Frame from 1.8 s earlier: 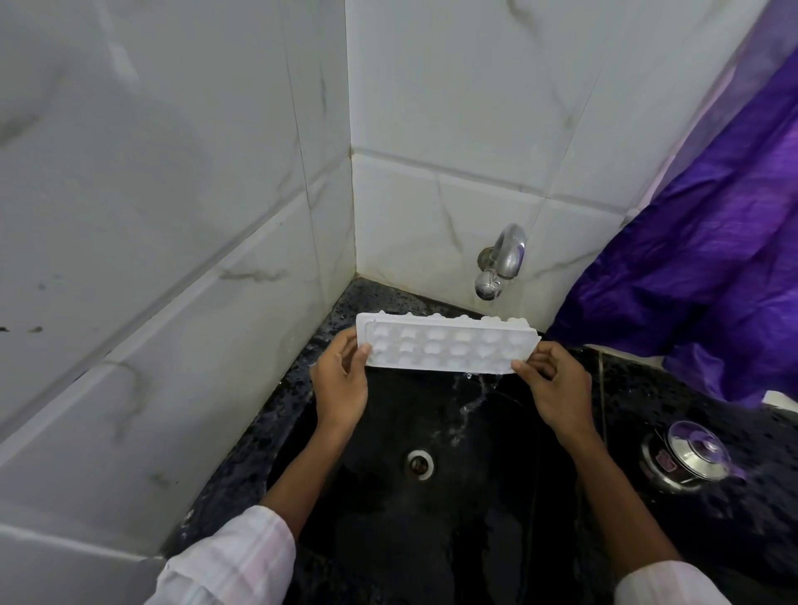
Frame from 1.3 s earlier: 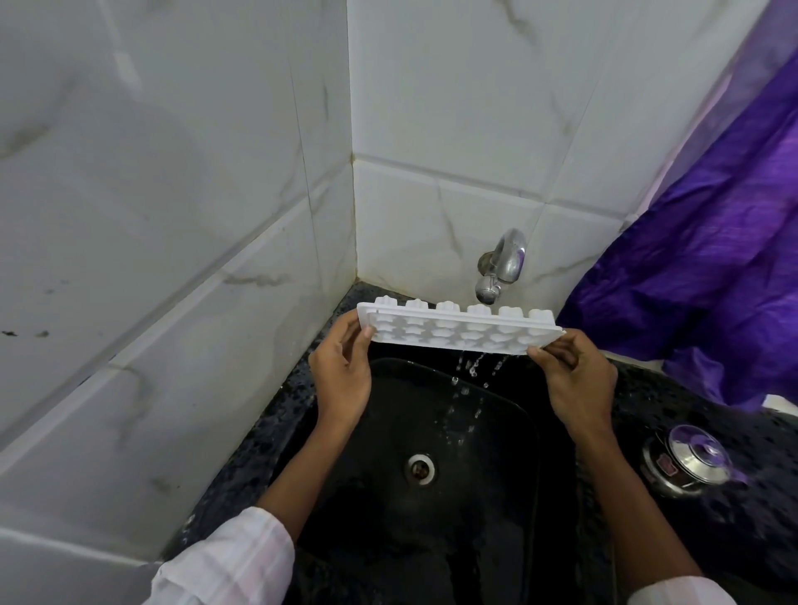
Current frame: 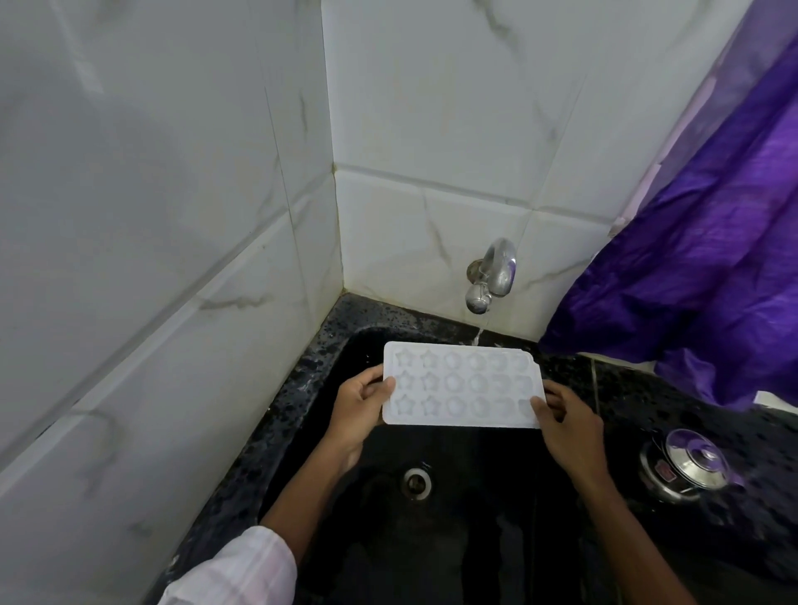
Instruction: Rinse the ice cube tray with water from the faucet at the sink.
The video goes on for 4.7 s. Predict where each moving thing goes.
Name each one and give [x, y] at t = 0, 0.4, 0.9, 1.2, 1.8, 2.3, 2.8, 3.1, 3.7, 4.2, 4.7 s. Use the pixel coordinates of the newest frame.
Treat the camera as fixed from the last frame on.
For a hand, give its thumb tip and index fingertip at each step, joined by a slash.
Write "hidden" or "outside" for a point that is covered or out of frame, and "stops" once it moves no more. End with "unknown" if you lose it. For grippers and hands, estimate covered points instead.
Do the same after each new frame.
white ice cube tray: [461, 384] [458, 373] [464, 373] [465, 375] [466, 371] [465, 368] [453, 354] [463, 355] [468, 355] [469, 353] [461, 344]
left hand: [392, 381]/[397, 367] [389, 369]/[394, 358] [389, 371]/[397, 362] [389, 375]/[396, 362] [390, 371]/[393, 357] [390, 366]/[390, 351] [384, 358]/[384, 347] [393, 359]/[395, 346] [398, 358]/[400, 342] [400, 353]/[398, 339] [393, 352]/[392, 340]
right hand: [536, 398]/[539, 379] [520, 371]/[528, 354] [459, 370]/[474, 330] [462, 370]/[470, 350] [464, 367]/[468, 345] [468, 368]/[477, 337] [458, 386]/[481, 339] [455, 394]/[475, 334] [459, 386]/[482, 324] [461, 385]/[482, 326] [457, 378]/[491, 323]

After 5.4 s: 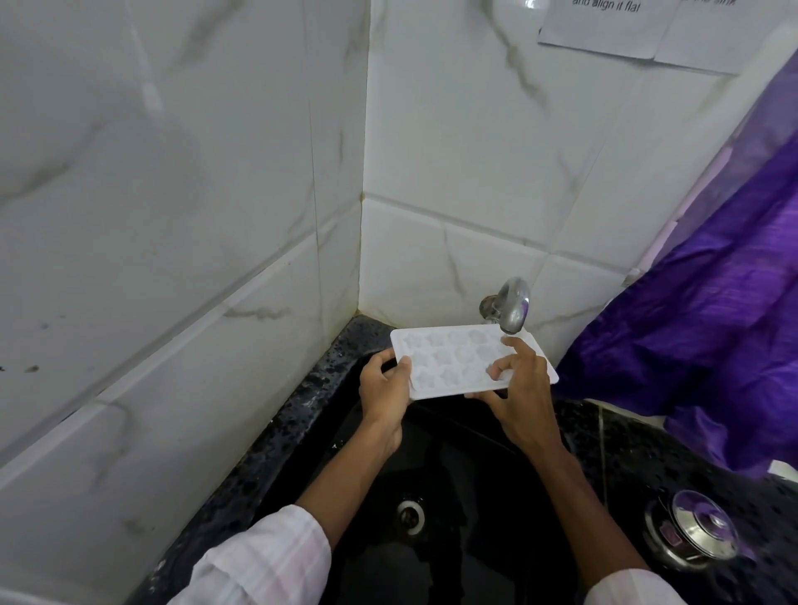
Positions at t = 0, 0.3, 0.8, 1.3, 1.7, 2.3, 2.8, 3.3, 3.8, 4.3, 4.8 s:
white ice cube tray: [470, 359] [471, 357] [471, 363] [467, 370] [449, 391] [437, 420] [443, 392] [456, 395] [467, 429] [450, 469] [483, 450]
left hand: [403, 359]/[401, 350] [404, 358]/[401, 350] [407, 363]/[404, 354] [400, 367]/[400, 356] [381, 383]/[384, 372] [363, 403]/[367, 390] [369, 382]/[371, 369] [379, 386]/[383, 379] [388, 404]/[392, 401] [421, 412]/[439, 409] [400, 453]/[397, 439]
right hand: [466, 391]/[497, 352] [469, 386]/[502, 338] [472, 393]/[501, 347] [473, 403]/[503, 350] [526, 415]/[560, 394] [515, 436]/[511, 425] [517, 413]/[522, 406] [533, 426]/[536, 421] [550, 474]/[546, 471] [470, 491]/[499, 450] [510, 462]/[515, 447]

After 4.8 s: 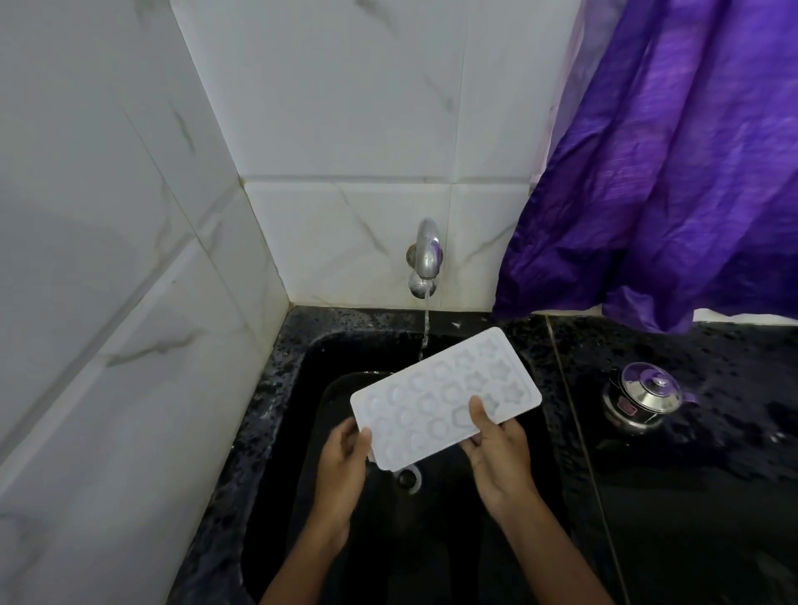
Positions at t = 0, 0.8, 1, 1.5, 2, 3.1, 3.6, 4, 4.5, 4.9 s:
white ice cube tray: [444, 398] [382, 377] [383, 381] [382, 373] [380, 369] [379, 374] [363, 363] [364, 362] [368, 360] [365, 354]
left hand: [366, 430]/[361, 418] [309, 397]/[323, 389] [307, 394]/[316, 379] [303, 392]/[316, 381] [301, 386]/[311, 372] [300, 389]/[308, 375] [288, 387]/[297, 377] stops
right hand: [470, 400]/[473, 384] [456, 344]/[458, 320] [453, 347]/[458, 310] [452, 334]/[454, 298] [450, 340]/[438, 291] [444, 354]/[425, 309] [424, 339]/[440, 295] [406, 386]/[417, 316] [414, 379]/[419, 306] [414, 373]/[432, 316]

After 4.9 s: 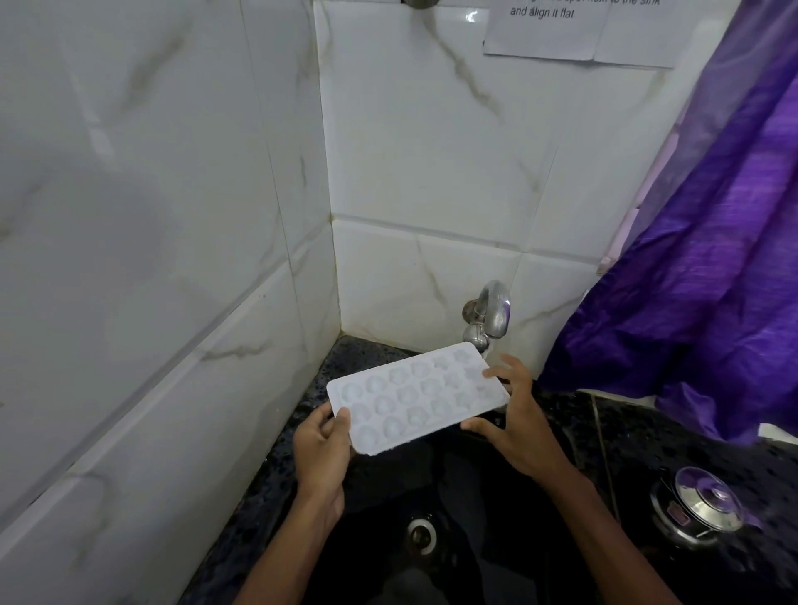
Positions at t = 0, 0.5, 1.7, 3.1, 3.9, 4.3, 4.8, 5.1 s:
white ice cube tray: [418, 397] [417, 388] [422, 405] [439, 418] [465, 383] [449, 449] [444, 424] [441, 416]
left hand: [344, 411]/[351, 402] [345, 405]/[347, 394] [351, 411]/[356, 398] [353, 423]/[356, 410] [360, 387]/[366, 368] [368, 442]/[371, 428] [372, 420]/[372, 406] [367, 412]/[369, 398]
right hand: [461, 426]/[488, 373] [462, 412]/[484, 363] [474, 432]/[491, 384] [518, 428]/[521, 422] [556, 394]/[560, 383] [530, 446]/[526, 428] [490, 419]/[491, 393] [484, 414]/[502, 380]

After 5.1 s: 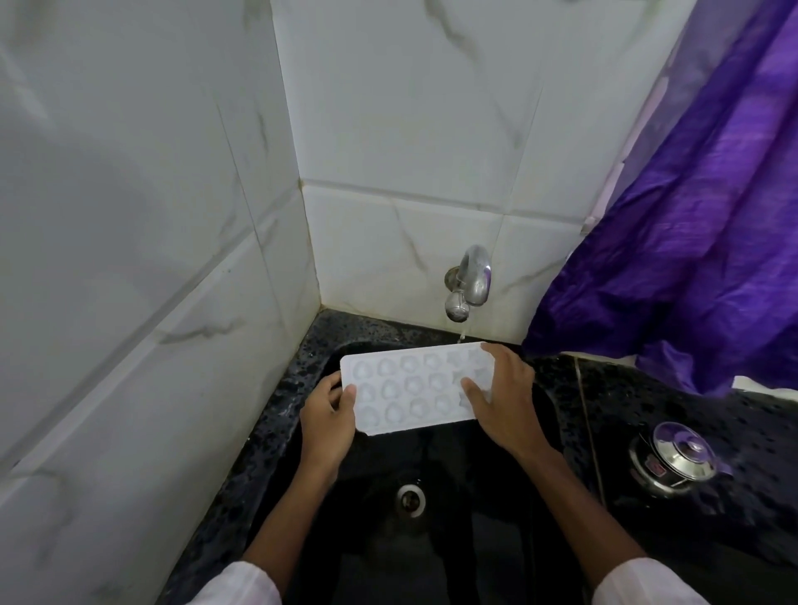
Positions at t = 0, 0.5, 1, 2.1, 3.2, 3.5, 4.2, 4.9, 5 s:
white ice cube tray: [424, 387] [424, 392] [429, 398] [424, 374] [423, 364] [426, 368] [423, 365] [418, 354] [418, 356]
left hand: [348, 387]/[350, 372] [347, 386]/[350, 373] [350, 394]/[352, 377] [348, 377]/[350, 362] [349, 369]/[346, 351] [353, 370]/[348, 352] [350, 372]/[347, 356] [344, 375]/[340, 358] [343, 373]/[338, 358]
right hand: [467, 382]/[485, 347] [466, 379]/[471, 334] [469, 380]/[479, 339] [464, 373]/[479, 337] [434, 404]/[465, 328] [437, 411]/[461, 336] [440, 404]/[469, 342] [447, 382]/[461, 330] [451, 381]/[459, 334]

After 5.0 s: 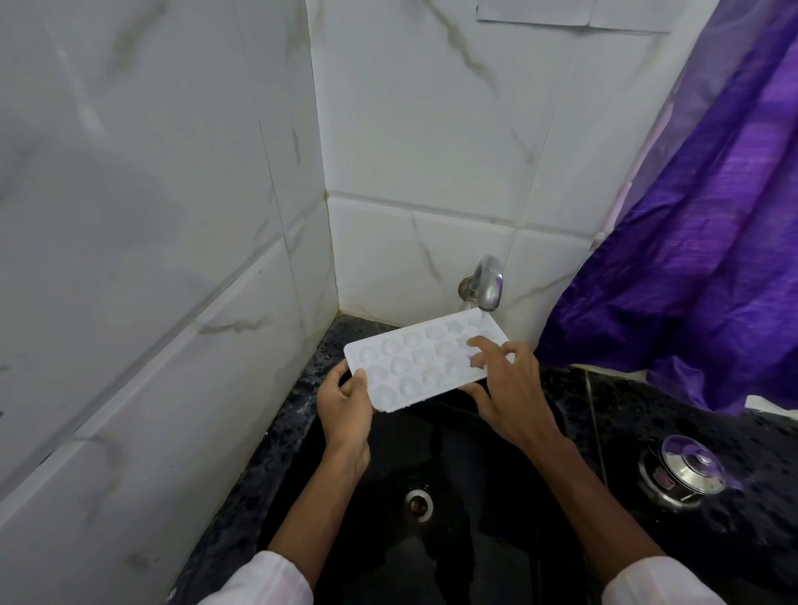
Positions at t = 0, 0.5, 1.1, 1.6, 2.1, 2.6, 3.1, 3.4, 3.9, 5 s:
white ice cube tray: [431, 358] [428, 355] [429, 370] [432, 398] [444, 388] [456, 375] [451, 385] [456, 399] [460, 389] [466, 374]
left hand: [359, 371]/[355, 358] [365, 366]/[356, 350] [355, 376]/[352, 360] [358, 393]/[361, 376] [366, 387]/[366, 375] [367, 377]/[369, 364] [366, 381]/[371, 368] [379, 385]/[387, 365] [385, 372]/[395, 368] [388, 358]/[398, 352]
right hand: [462, 383]/[471, 339] [463, 378]/[469, 326] [510, 363]/[535, 339] [500, 395]/[495, 386] [511, 397]/[513, 390] [535, 387]/[534, 384] [528, 395]/[536, 401] [530, 394]/[529, 391] [498, 375]/[515, 342] [450, 367]/[478, 329]

